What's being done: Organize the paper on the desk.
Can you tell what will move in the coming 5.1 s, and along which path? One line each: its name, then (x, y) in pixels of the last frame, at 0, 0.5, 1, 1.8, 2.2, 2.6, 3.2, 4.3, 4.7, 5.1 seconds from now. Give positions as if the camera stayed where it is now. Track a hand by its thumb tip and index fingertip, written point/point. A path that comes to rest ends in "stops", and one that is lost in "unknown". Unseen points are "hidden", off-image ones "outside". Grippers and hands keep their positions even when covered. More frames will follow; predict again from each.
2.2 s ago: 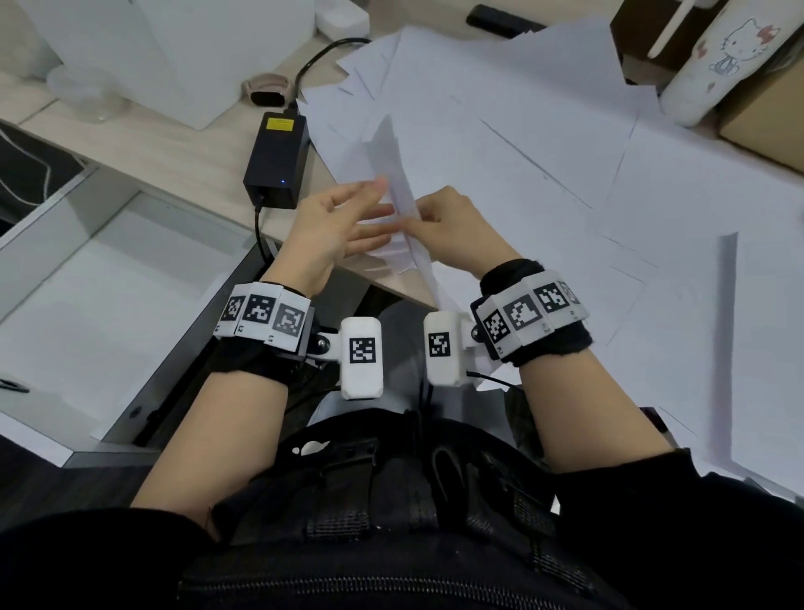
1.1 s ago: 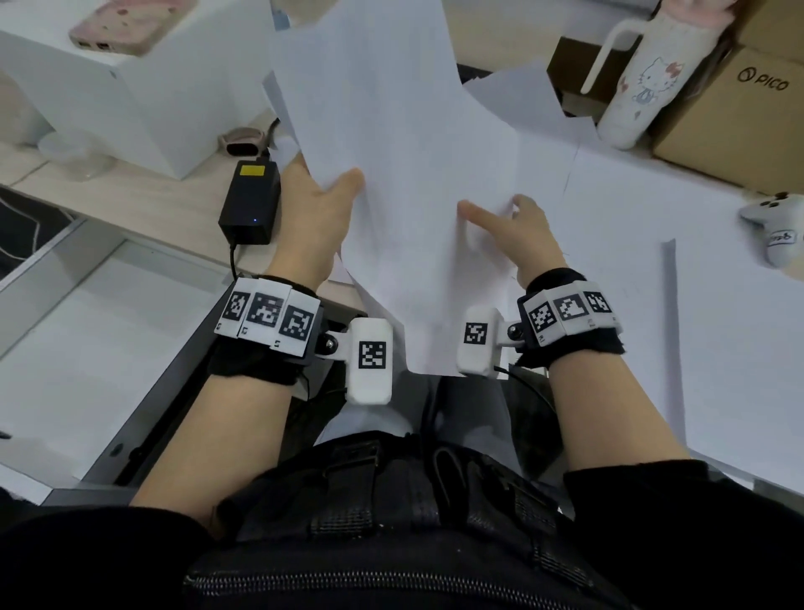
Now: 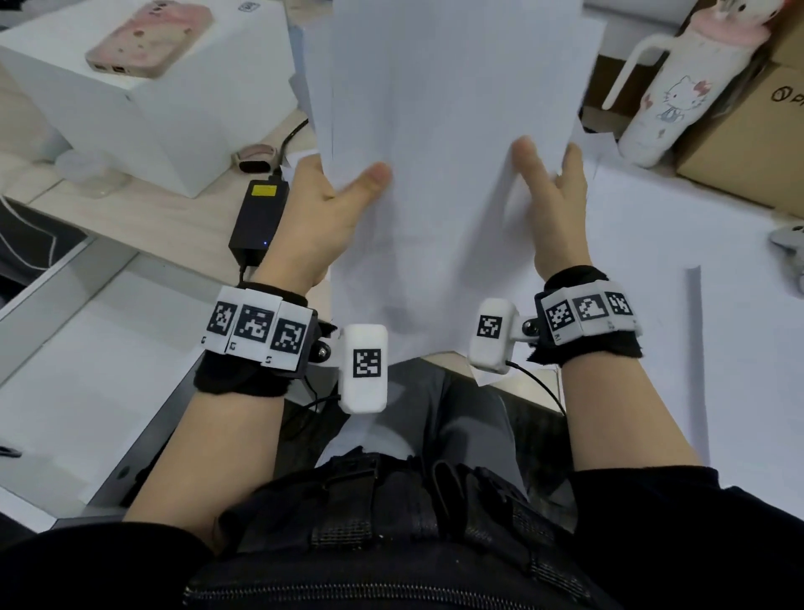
stack of white paper: (442, 170) (557, 82) (530, 115) (574, 107) (593, 119) (615, 117) (605, 114) (600, 84) (587, 98) (599, 62)
left hand: (386, 165)/(387, 140) (460, 34)/(461, 9) (438, 82)/(438, 72) (450, 64)/(443, 58) (492, 127)/(448, 99) (483, 121)/(467, 94) (493, 183)/(481, 152) (437, 69)/(446, 60) (481, 90)/(491, 84) (504, 61)/(492, 47)
right hand: (516, 145)/(533, 136) (640, 109)/(628, 97) (632, 154)/(605, 169) (719, 134)/(704, 126) (747, 141)/(716, 154) (774, 143)/(732, 150) (799, 153)/(796, 131) (781, 97)/(764, 111) (706, 88)/(734, 115) (725, 58)/(731, 99)

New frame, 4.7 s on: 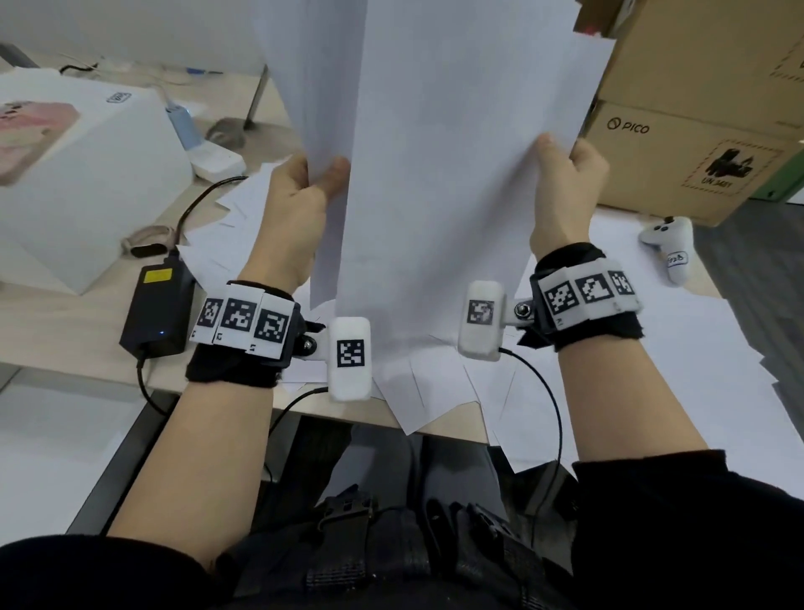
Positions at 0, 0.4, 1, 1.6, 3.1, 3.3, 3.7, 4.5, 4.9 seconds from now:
stack of white paper: (440, 157) (443, 126) (425, 137) (412, 164) (398, 209) (397, 232) (394, 238) (328, 208) (291, 180)
loose white paper sheets: hidden hidden hidden hidden (293, 217) (292, 223) (292, 209) (230, 155) (182, 143)
left hand: (344, 162)/(352, 155) (359, 134)/(348, 122) (359, 115)/(347, 116) (350, 128)/(319, 124) (304, 253)/(266, 239) (302, 255)/(235, 241) (291, 239)/(261, 227) (236, 209)/(231, 181) (206, 208)/(197, 178)
right hand: (536, 137)/(560, 159) (543, 113)/(554, 146) (486, 153)/(489, 134) (447, 197)/(454, 182) (429, 233)/(435, 233) (425, 243)/(446, 239) (426, 249)/(448, 247) (370, 223)/(386, 241) (361, 205)/(367, 210)

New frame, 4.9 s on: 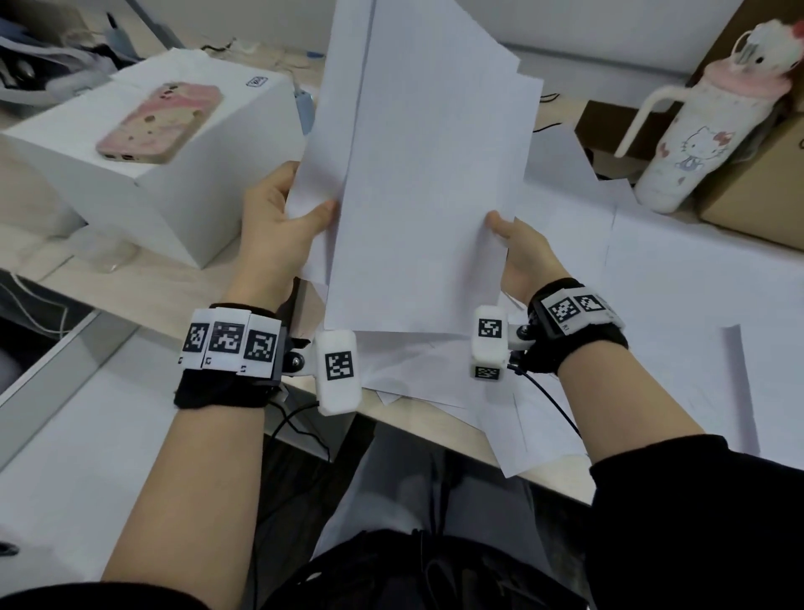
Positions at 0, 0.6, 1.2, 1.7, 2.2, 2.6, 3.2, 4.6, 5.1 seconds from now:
stack of white paper: (421, 182) (457, 167) (550, 163) (568, 180) (556, 207) (535, 237) (537, 243) (509, 179) (534, 169)
loose white paper sheets: hidden hidden hidden hidden (435, 198) (449, 201) (465, 177) (381, 141) (383, 113)
left hand: (339, 207)/(339, 176) (381, 229)/(380, 202) (446, 179)/(445, 166) (465, 199)/(477, 225) (433, 248)/(407, 243) (451, 243)/(416, 227) (475, 218)/(478, 222) (375, 189)/(385, 170) (403, 172)/(413, 159)
right hand: (484, 214)/(484, 218) (516, 213)/(511, 205) (596, 220)/(594, 209) (587, 245)/(596, 225) (586, 255)/(592, 255) (561, 258)/(586, 262) (563, 264)/(576, 266) (556, 240)/(554, 239) (584, 240)/(595, 236)

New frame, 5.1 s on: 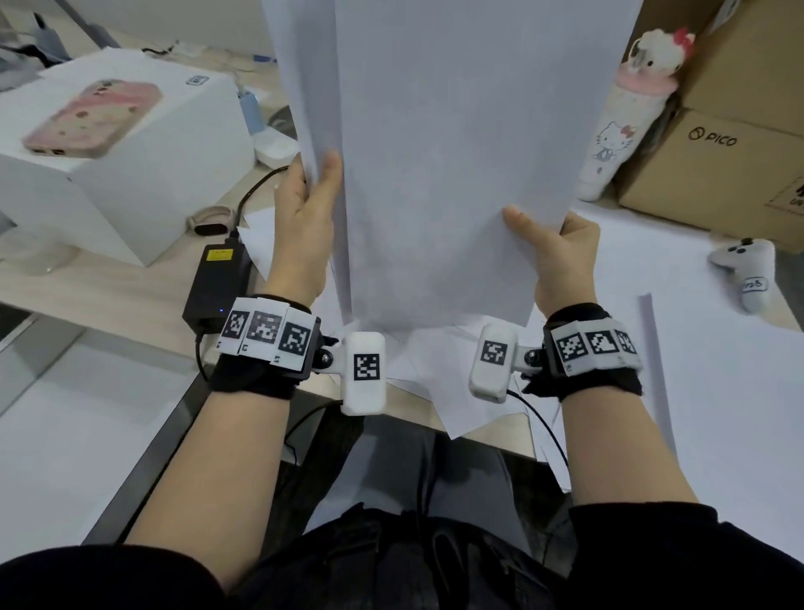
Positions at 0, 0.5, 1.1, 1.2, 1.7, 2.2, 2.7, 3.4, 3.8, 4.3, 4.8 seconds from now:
stack of white paper: (452, 151) (472, 156) (464, 176) (467, 170) (482, 157) (481, 164) (484, 179) (503, 234) (500, 235) (489, 220) (416, 271)
loose white paper sheets: hidden hidden hidden hidden hidden hidden hidden (422, 187) (421, 162) (370, 175) (326, 250)
left hand: (333, 155)/(342, 144) (382, 161)/(365, 140) (371, 154)/(365, 151) (385, 151)/(377, 143) (361, 140)/(385, 160) (384, 160)/(393, 171) (386, 187)/(399, 210) (434, 223)/(415, 202) (425, 203)/(423, 196) (357, 198)/(339, 169) (342, 271)/(318, 242)
right hand: (504, 216)/(512, 211) (526, 220)/(583, 211) (504, 224)/(506, 212) (496, 221)/(505, 202) (503, 214)/(513, 192) (499, 226)/(507, 211) (507, 224)/(510, 221) (528, 254)/(544, 261) (529, 254)/(544, 256) (525, 245)/(536, 248) (444, 277)/(483, 277)

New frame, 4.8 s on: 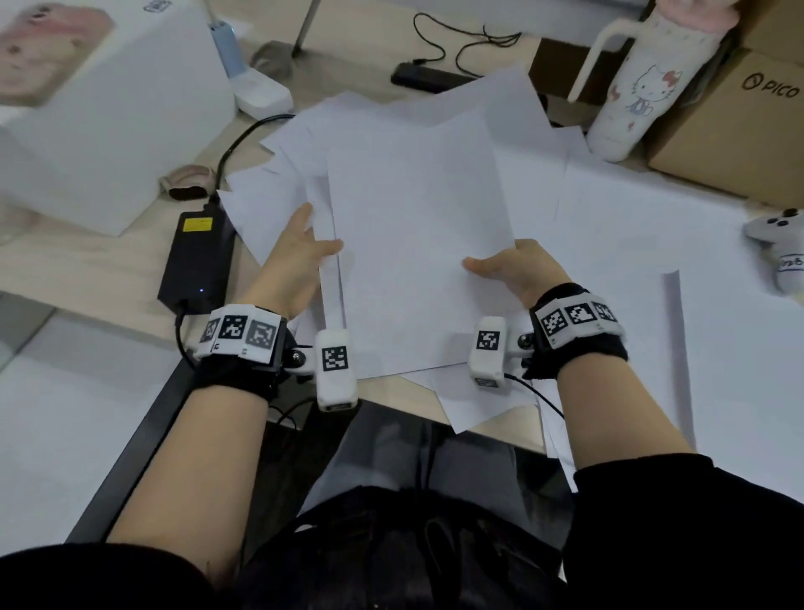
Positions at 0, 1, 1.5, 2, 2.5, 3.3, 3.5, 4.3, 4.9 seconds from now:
stack of white paper: (421, 245) (474, 125) (530, 153) (530, 154) (490, 185) (447, 237) (439, 231) (441, 204) (382, 183)
loose white paper sheets: hidden hidden hidden hidden (331, 197) (329, 203) (324, 204) (299, 149) (236, 102)
left hand: (339, 245)/(311, 210) (373, 149)/(361, 99) (402, 155)/(426, 160) (389, 161)/(426, 174) (362, 222)/(342, 214) (326, 231)/(272, 218) (319, 218)/(271, 211) (290, 198)/(291, 178) (265, 171)/(263, 140)
right hand: (453, 254)/(495, 251) (571, 180)/(605, 135) (563, 233)/(564, 220) (545, 249)/(556, 227) (526, 244)/(529, 244) (484, 249)/(496, 250) (476, 243)/(489, 241) (479, 232)/(484, 226) (447, 213)/(452, 219)

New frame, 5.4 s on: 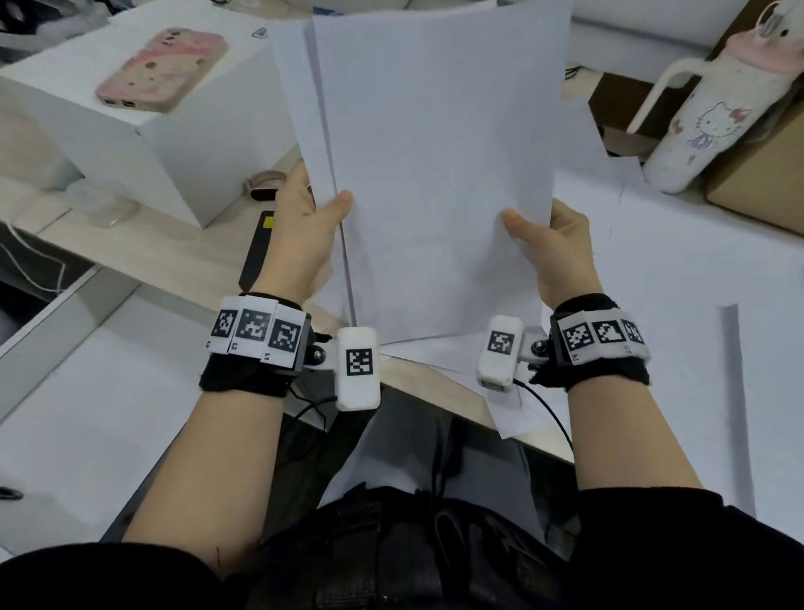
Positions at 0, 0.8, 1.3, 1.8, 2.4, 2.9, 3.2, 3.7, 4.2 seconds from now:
stack of white paper: (440, 170) (567, 181) (584, 199) (574, 198) (590, 205) (588, 277) (596, 284) (613, 293) (605, 283)
loose white paper sheets: hidden hidden hidden hidden hidden (466, 270) (486, 259) (498, 255) (485, 216)
left hand: (351, 197)/(344, 160) (476, 180)/(475, 171) (473, 180)/(459, 169) (473, 195)/(468, 189) (462, 214)/(482, 229) (471, 298)/(450, 287) (488, 298)/(489, 285) (517, 296)/(508, 287) (481, 257)/(480, 246)
right hand: (503, 217)/(504, 207) (610, 253)/(604, 239) (590, 284)/(595, 261) (583, 290)/(594, 273) (604, 290)/(612, 285) (622, 322)/(627, 318) (638, 324)/(651, 327) (650, 332)/(664, 334) (637, 326)/(655, 323)

